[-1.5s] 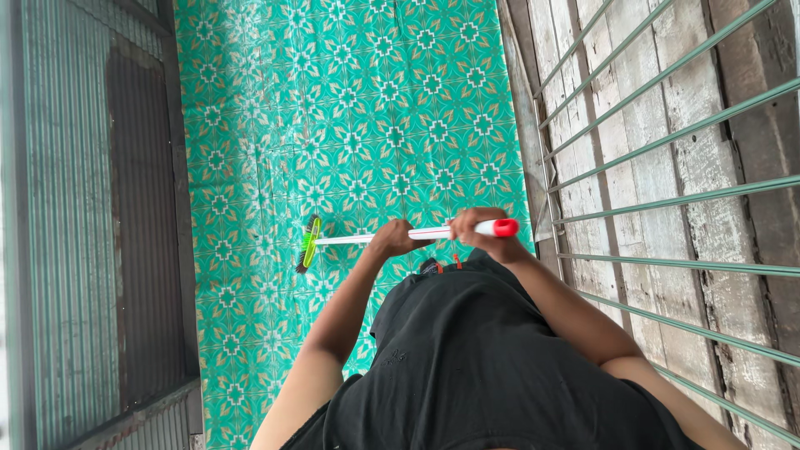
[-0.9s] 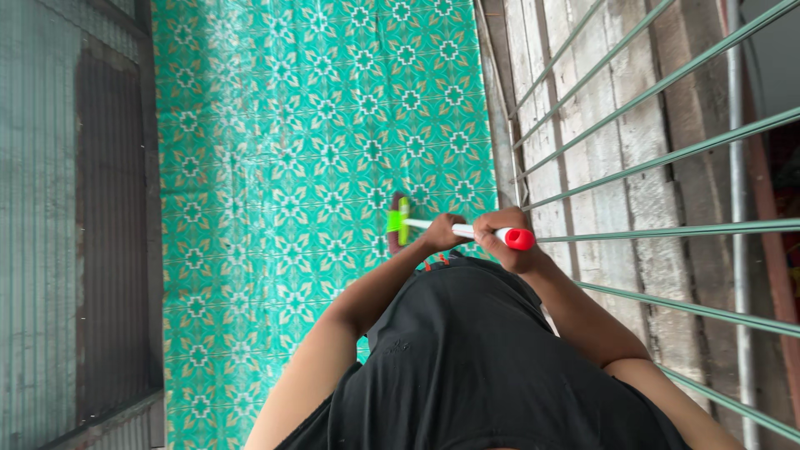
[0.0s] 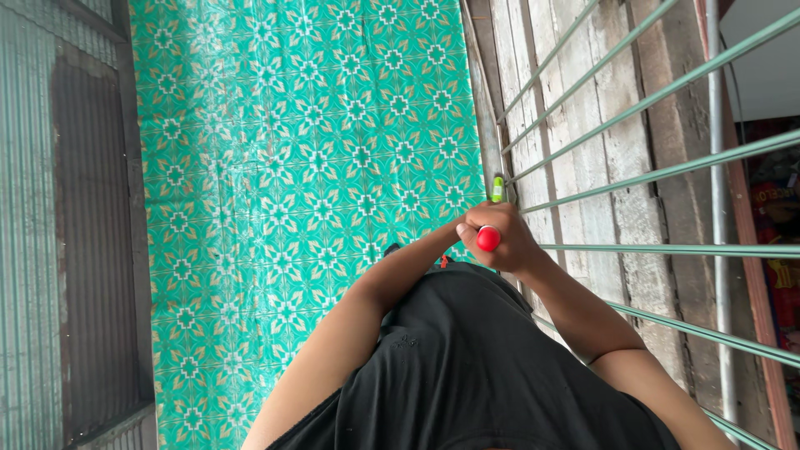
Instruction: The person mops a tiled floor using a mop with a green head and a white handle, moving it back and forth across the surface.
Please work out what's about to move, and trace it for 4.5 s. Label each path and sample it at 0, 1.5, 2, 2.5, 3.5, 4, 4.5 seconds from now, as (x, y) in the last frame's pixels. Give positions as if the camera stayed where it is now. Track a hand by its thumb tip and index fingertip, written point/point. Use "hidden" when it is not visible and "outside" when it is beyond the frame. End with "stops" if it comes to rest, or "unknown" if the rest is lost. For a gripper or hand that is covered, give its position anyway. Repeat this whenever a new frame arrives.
mop with green head and white handle: (491, 228) (395, 171) (482, 134) (448, 145) (332, 130) (443, 78) (503, 69)
left hand: (515, 231)/(515, 230) (447, 190)/(444, 181) (453, 144)/(470, 147) (469, 144)/(458, 143) (388, 151)/(378, 150) (487, 117)/(483, 113) (507, 100)/(511, 99)
right hand: (462, 226)/(482, 235) (444, 151)/(452, 159) (455, 122)/(475, 130) (411, 119)/(435, 119) (401, 89)/(408, 101) (489, 15)/(499, 35) outside/(491, 7)

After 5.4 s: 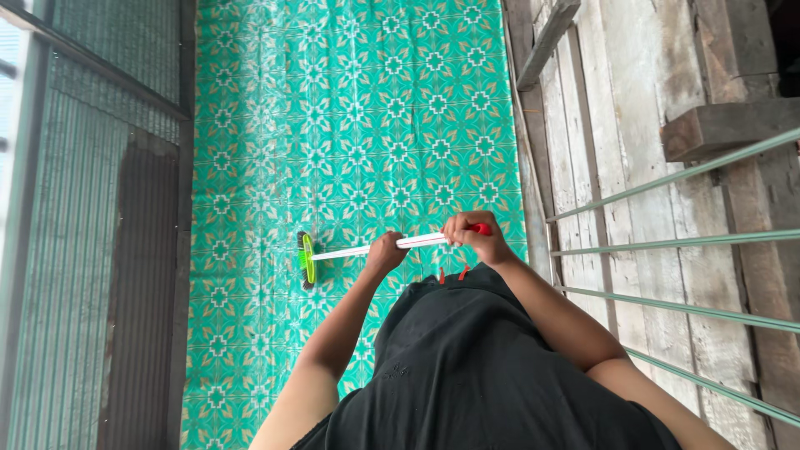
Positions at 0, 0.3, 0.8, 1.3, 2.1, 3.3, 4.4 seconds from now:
mop with green head and white handle: (364, 250) (400, 234) (519, 196) (597, 191) (384, 190) (588, 130) (390, 111)
left hand: (412, 243)/(403, 243) (447, 232)/(437, 231) (551, 215)/(548, 207) (591, 195)/(594, 195) (439, 197)/(429, 199) (566, 158)/(560, 159) (445, 135)/(433, 138)
right hand: (460, 235)/(468, 243) (482, 218)/(494, 227) (584, 185)/(596, 198) (598, 159)/(610, 174) (481, 160)/(490, 159) (579, 79)/(586, 96) (484, 55)/(492, 67)

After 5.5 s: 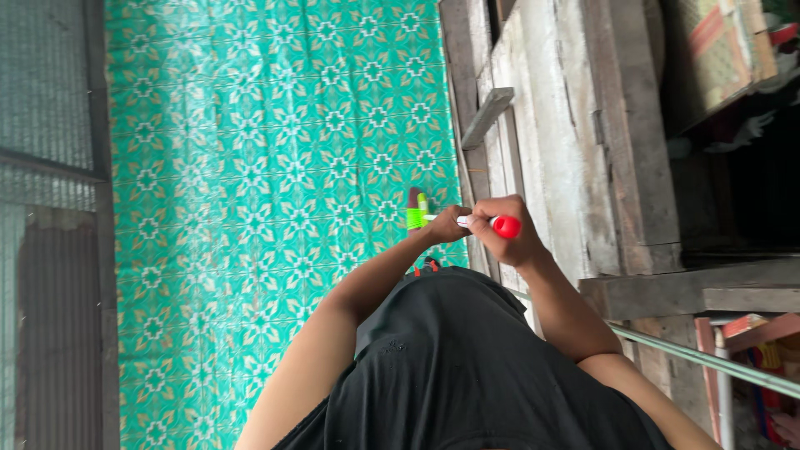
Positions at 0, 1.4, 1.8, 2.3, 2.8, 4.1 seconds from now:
mop with green head and white handle: (461, 221) (292, 226) (334, 207) (466, 168) (470, 149) (361, 127)
left hand: (478, 231)/(473, 225) (355, 230)/(343, 231) (395, 217)/(387, 217) (480, 192)/(477, 186) (481, 183)/(479, 180) (423, 150)/(415, 152)
right hand: (472, 220)/(481, 231) (359, 214)/(368, 219) (403, 182)/(409, 194) (464, 146)/(480, 156) (458, 138)/(479, 144) (424, 68)/(430, 85)

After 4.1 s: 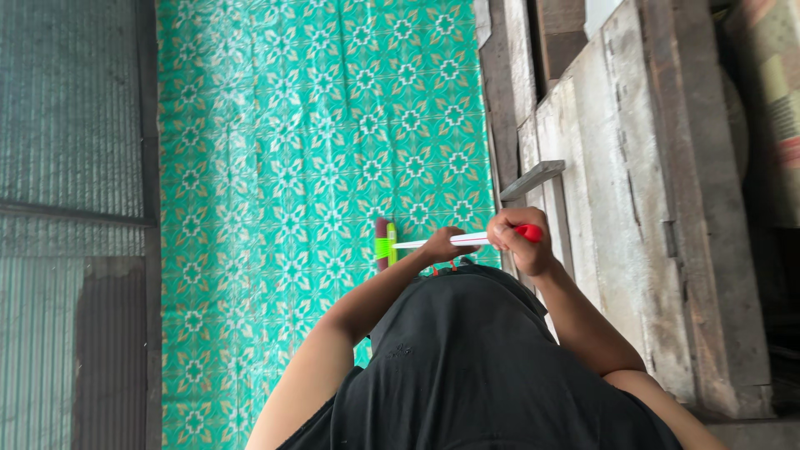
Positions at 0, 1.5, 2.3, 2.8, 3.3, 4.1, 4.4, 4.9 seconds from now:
mop with green head and white handle: (419, 244) (345, 203) (463, 162) (497, 138) (364, 142) (475, 94) (538, 75) (498, 57)
left hand: (476, 249)/(466, 246) (410, 211)/(395, 214) (471, 148)/(486, 154) (496, 167)/(486, 165) (414, 159)/(404, 160) (488, 128)/(486, 122) (523, 119)/(523, 119) (499, 105)/(496, 103)
right hand: (500, 229)/(505, 244) (426, 181)/(434, 187) (443, 144)/(461, 149) (534, 116)/(547, 122) (454, 99)/(460, 111) (495, 37)/(506, 50) (524, 9)/(541, 23) outside

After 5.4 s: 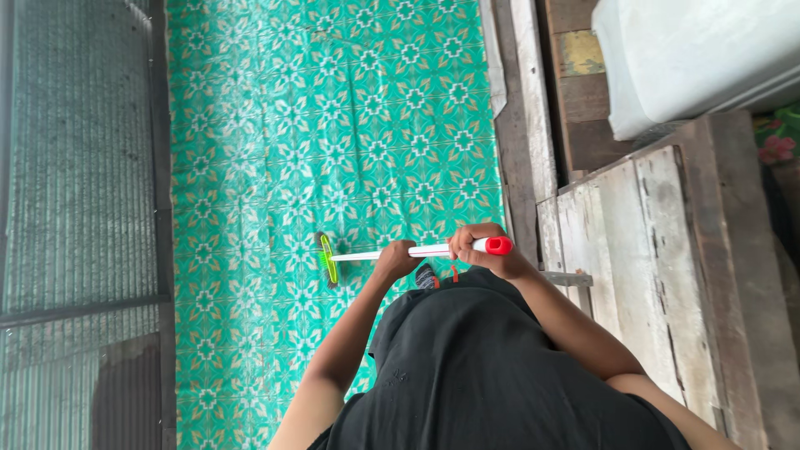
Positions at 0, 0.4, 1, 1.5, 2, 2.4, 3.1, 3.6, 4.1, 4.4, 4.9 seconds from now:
mop with green head and white handle: (372, 255) (394, 248) (536, 202) (544, 206) (409, 206) (431, 203) (574, 159) (587, 144) (464, 128) (401, 138) (447, 130)
left hand: (426, 254)/(415, 255) (441, 251)/(432, 246) (543, 216)/(548, 204) (545, 222)/(531, 219) (426, 217)/(409, 223) (447, 215)/(436, 215) (582, 184)/(574, 181) (566, 176)/(561, 175) (485, 156)/(471, 161) (423, 159)/(408, 166) (467, 155)/(457, 153)
right hand: (461, 257)/(472, 257) (465, 242)/(461, 236) (555, 196)/(535, 170) (593, 209)/(598, 197) (453, 191)/(464, 189) (475, 180)/(482, 185) (624, 116)/(634, 130) (569, 107)/(579, 117) (535, 73)/(540, 88) (455, 96)/(462, 102) (492, 78)/(499, 90)

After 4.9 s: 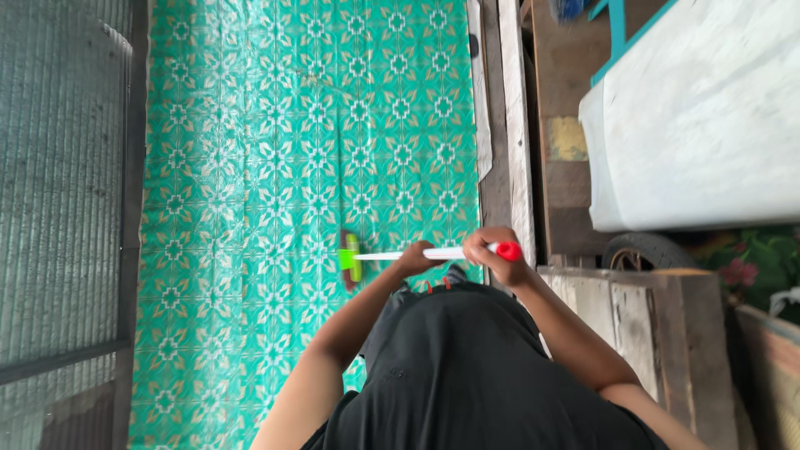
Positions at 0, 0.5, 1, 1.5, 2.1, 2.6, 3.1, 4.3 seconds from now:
mop with green head and white handle: (428, 254) (528, 233) (507, 217) (387, 196) (387, 193) (509, 163) (504, 155) (457, 110)
left hand: (447, 259)/(437, 252) (536, 249)/(531, 240) (516, 235)/(512, 232) (406, 208)/(396, 210) (407, 206)/(390, 202) (520, 187)/(516, 178) (512, 182)/(507, 177) (471, 141)/(471, 136)
right hand: (473, 247)/(479, 258) (560, 222)/(560, 232) (512, 206)/(512, 157) (431, 187)/(431, 139) (432, 178)/(431, 183) (538, 129)/(540, 141) (513, 124)/(521, 130) (481, 68)/(483, 79)

